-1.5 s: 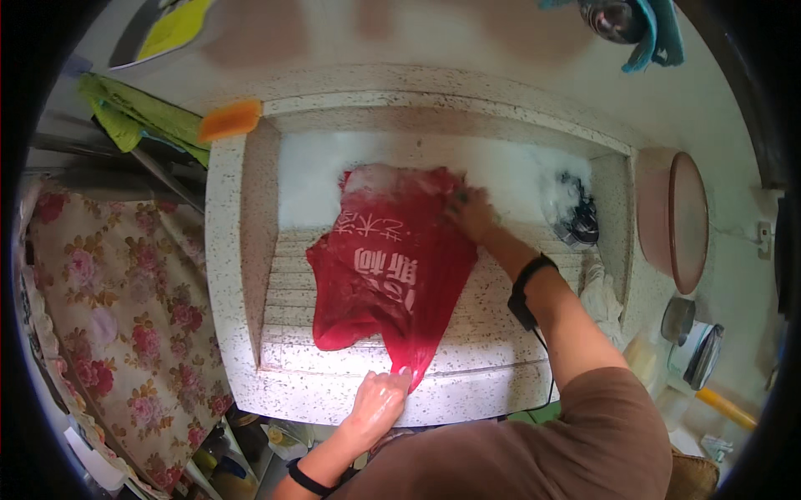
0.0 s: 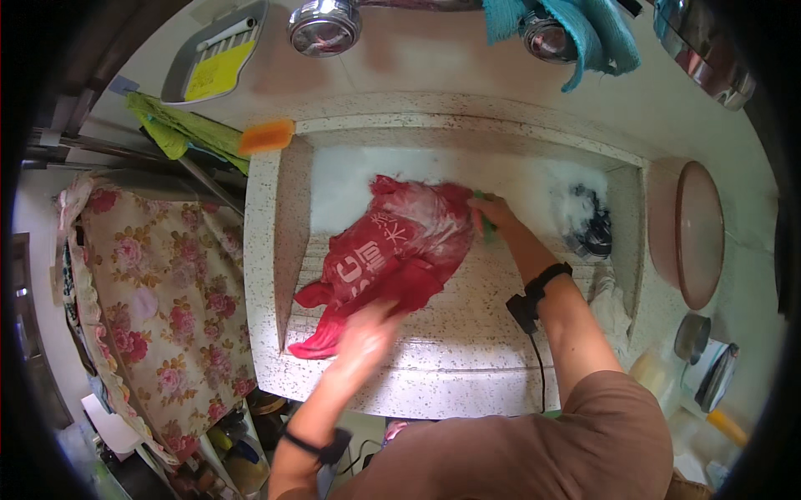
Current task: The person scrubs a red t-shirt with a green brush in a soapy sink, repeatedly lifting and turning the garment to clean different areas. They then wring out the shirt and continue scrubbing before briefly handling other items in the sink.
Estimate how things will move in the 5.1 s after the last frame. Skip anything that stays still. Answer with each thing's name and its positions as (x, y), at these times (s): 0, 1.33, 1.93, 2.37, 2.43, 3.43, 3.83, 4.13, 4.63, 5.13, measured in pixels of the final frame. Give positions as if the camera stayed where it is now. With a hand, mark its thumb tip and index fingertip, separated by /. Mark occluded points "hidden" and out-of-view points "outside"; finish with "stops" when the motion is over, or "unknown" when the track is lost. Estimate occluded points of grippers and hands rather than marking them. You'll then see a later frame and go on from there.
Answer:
red t-shirt: (390, 256) (406, 281) (413, 270) (393, 285) (393, 280) (413, 274) (442, 276) (428, 289) (435, 281) (425, 263)
green scrub brush: (484, 216) (486, 230) (529, 241) (436, 247) (478, 218) (576, 258) (399, 318) (530, 237) (514, 211) (553, 187)
left hand: (392, 332)/(399, 312) (355, 389)/(353, 381) (362, 364)/(366, 346) (344, 384)/(343, 383) (342, 383)/(342, 382) (350, 301)/(345, 300) (388, 362)/(373, 364) (385, 373)/(370, 376) (375, 360)/(363, 356) (318, 259)/(312, 251)
right hand: (467, 206)/(469, 204) (455, 254)/(457, 248) (517, 246)/(521, 236) (426, 264)/(421, 255) (450, 238)/(449, 230) (564, 231)/(557, 226) (393, 321)/(390, 301) (508, 238)/(507, 230) (501, 218)/(503, 211) (552, 155)/(544, 149)

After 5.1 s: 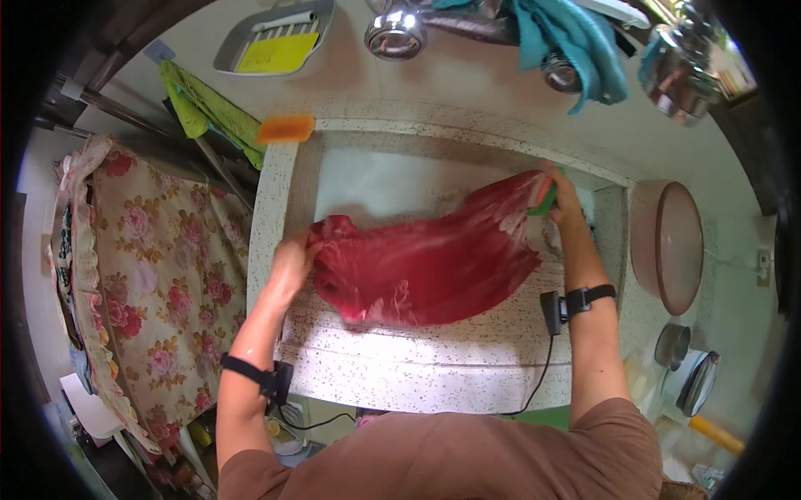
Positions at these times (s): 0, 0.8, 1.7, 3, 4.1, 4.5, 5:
red t-shirt: (425, 262) (418, 266) (431, 266) (399, 275) (388, 297) (397, 289) (325, 263)
green scrub brush: (544, 201) (531, 260) (464, 283) (400, 307) (471, 258) (536, 261) (516, 265)
left hand: (324, 252)/(318, 244) (352, 348)/(337, 351) (387, 331)/(387, 331) (408, 336)/(405, 334) (374, 366)/(366, 365) (485, 322)/(495, 304) (337, 295)/(336, 268)
right hand: (546, 172)/(539, 167) (499, 263)/(498, 257) (448, 298)/(450, 280) (414, 304)/(411, 286) (461, 275)/(465, 265) (527, 267)/(532, 252) (556, 255)/(563, 251)

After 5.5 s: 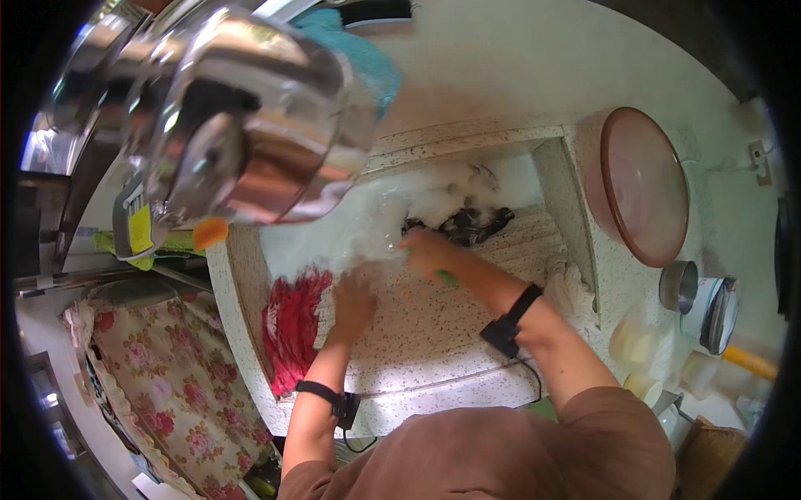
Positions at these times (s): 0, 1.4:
dark patterned garment: (463, 226) (416, 209)
left hand: (374, 299)/(368, 277) (414, 245)/(410, 230)
right hand: (412, 267)/(410, 250) (418, 199)/(425, 185)

